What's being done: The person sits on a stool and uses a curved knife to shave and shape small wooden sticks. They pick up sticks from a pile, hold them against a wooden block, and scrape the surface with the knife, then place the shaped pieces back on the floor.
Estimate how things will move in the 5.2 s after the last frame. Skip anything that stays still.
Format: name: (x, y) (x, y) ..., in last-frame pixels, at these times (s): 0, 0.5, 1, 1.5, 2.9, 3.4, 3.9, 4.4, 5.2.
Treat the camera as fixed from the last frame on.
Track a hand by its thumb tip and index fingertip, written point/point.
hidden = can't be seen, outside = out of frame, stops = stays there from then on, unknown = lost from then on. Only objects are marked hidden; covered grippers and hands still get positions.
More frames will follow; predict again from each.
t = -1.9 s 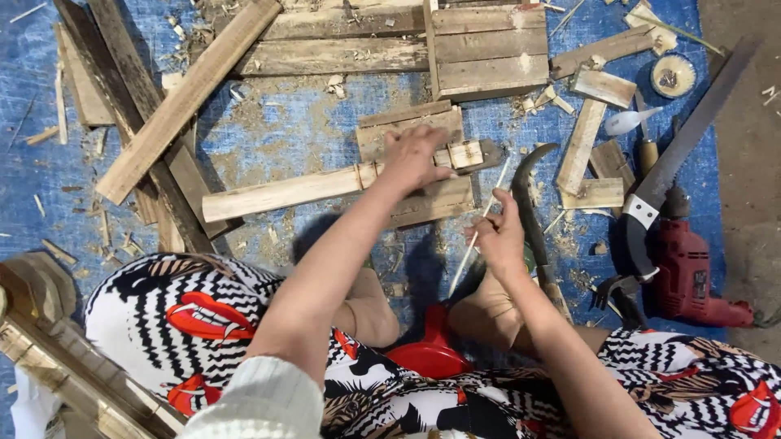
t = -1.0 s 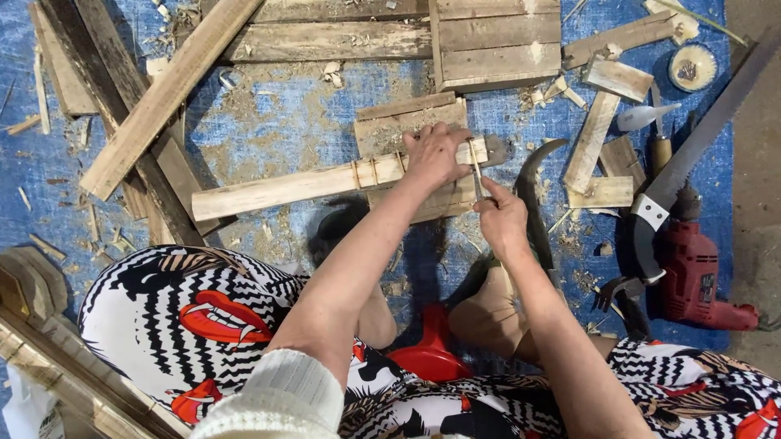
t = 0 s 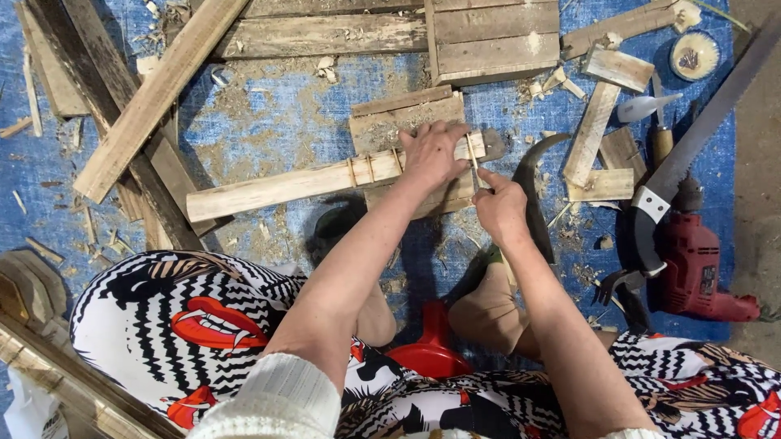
long thin wooden stick: (478, 190) (490, 210) (492, 211) (488, 208) (508, 168) (520, 175) (538, 177) (532, 191) (554, 181)
left hand: (464, 162)/(466, 130) (464, 161)/(466, 132) (464, 162)/(467, 132) (465, 160)/(467, 132) (489, 153)/(496, 134) (502, 148)/(511, 136) (533, 160)/(541, 149) (527, 135)/(526, 148) (534, 151)/(538, 143)
right hand: (483, 191)/(482, 170) (484, 186)/(485, 172) (481, 168)/(481, 164) (479, 162)/(479, 158) (508, 177)/(505, 168) (514, 176)/(511, 164) (529, 174)/(523, 163) (536, 195)/(537, 181) (558, 182)/(551, 173)

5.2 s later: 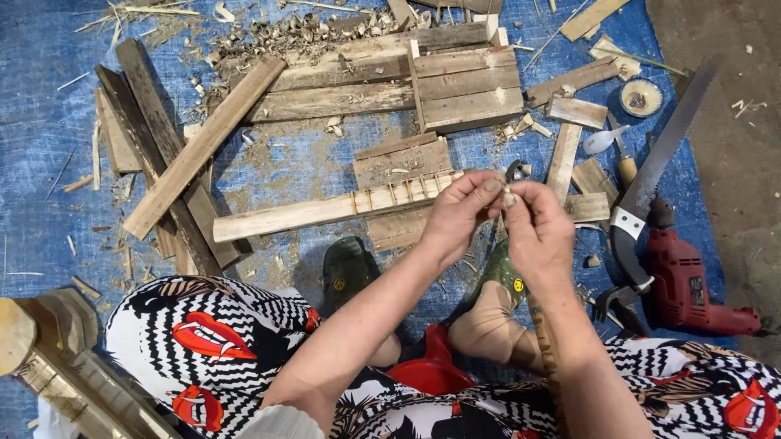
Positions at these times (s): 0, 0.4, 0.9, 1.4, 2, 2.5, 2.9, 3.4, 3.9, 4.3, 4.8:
curved knife with wooden handle: (537, 312) (537, 312) (511, 223) hidden hidden (507, 158) (501, 167) hidden (494, 162) (500, 162) hidden
long thin wooden stick: (509, 199) (557, 234) (610, 273) (610, 273) (610, 273) (610, 273) (610, 273) (610, 273) (610, 273) (610, 273) hidden
short wooden stick piece: hidden (446, 136) (453, 150) (454, 94) (450, 115) (417, 65) (435, 65) (461, 66) (423, 73) (421, 67) (479, 68)
left hand: (496, 182)/(500, 176) (447, 144)/(454, 138) (448, 160)/(453, 152) (441, 123)/(450, 96) (412, 135)/(429, 122) (388, 104)/(394, 88) (398, 98)/(403, 77) (431, 96)/(432, 98) (387, 114)/(398, 92) (380, 106)/(388, 100) (434, 103)/(436, 100)
right hand: (514, 200)/(507, 194) (564, 217)/(569, 205) (506, 233)/(515, 222) (668, 170)/(631, 155) (462, 175)/(442, 95) (436, 118)/(438, 55) (442, 137)/(477, 42) (452, 151)/(491, 41) (431, 160)/(456, 53) (428, 148)/(449, 41) (476, 155)/(495, 57)

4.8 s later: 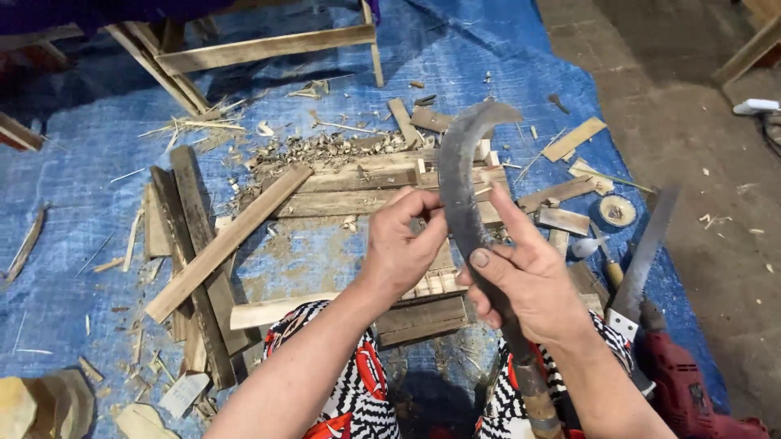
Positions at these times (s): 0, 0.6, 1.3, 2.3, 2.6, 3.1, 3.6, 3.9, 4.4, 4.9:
curved knife with wooden handle: (491, 287) (486, 289) (489, 292) (494, 287) (497, 288) (498, 286) (517, 278) (508, 286) (488, 297) (488, 302)
short wooden stick piece: (480, 193) (474, 192) (477, 190) (448, 201) (450, 205) (441, 202) (431, 207) (425, 187) (485, 202) (487, 208)
left hand: (446, 215)/(448, 213) (440, 210)/(444, 207) (441, 209)/(446, 209) (441, 212)/(445, 204) (443, 215)/(448, 205) (443, 211)/(447, 198) (444, 211)/(443, 202) (440, 204)/(448, 183) (455, 227)/(458, 228) (458, 224)/(465, 224)
right hand: (480, 256)/(492, 185) (474, 259)/(488, 181) (478, 261)/(489, 183) (482, 255)/(486, 185) (486, 258)/(488, 189) (487, 256)/(485, 191) (520, 249)/(501, 192) (511, 256)/(496, 198) (480, 278)/(505, 183) (478, 284)/(513, 183)

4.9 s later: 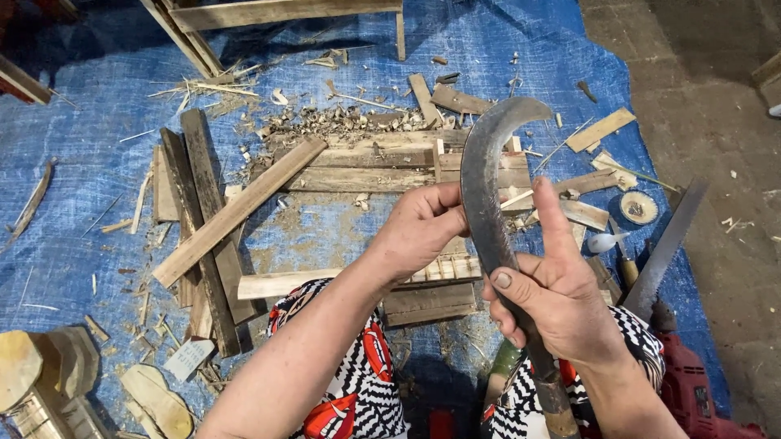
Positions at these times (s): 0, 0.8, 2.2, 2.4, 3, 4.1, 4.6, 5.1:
curved knife with wooden handle: (509, 296) (520, 292) (520, 293) (524, 291) (523, 291) (506, 296) stops
short wooden stick piece: (512, 200) (482, 212) (480, 208) (486, 208) (485, 208) (502, 199) stops
left hand: (481, 214)/(489, 215) (468, 219)/(479, 214) (473, 215)/(482, 207) (475, 215)/(486, 206) (475, 214)/(485, 210) (468, 222)/(476, 213) (473, 216)/(472, 207) (473, 210)/(473, 200)
right hand: (501, 277)/(543, 176) (513, 267)/(522, 185) (512, 270)/(521, 188) (520, 267)/(525, 190) (518, 267)/(524, 191) (500, 276)/(529, 179) (496, 280)/(522, 180) (497, 279)/(521, 184)

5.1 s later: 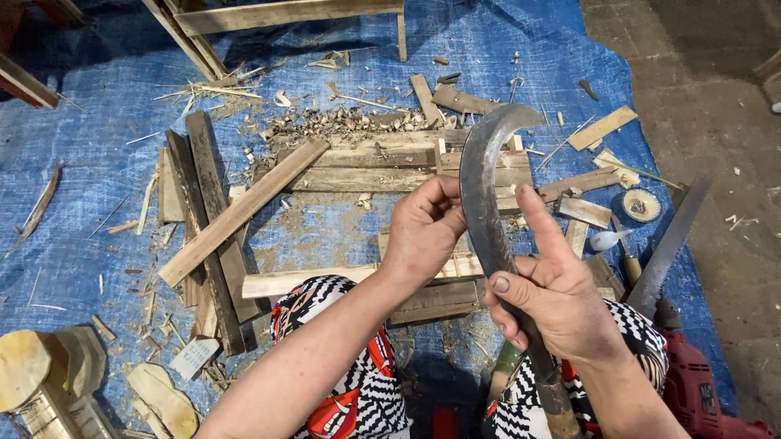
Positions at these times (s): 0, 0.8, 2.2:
curved knife with wooden handle: (506, 298) (512, 297) (522, 296)
left hand: (475, 209)/(474, 199) (478, 210)/(479, 199) (483, 202)/(492, 187)
right hand: (500, 279)/(522, 183) (506, 278)/(524, 178) (517, 279)/(514, 194)

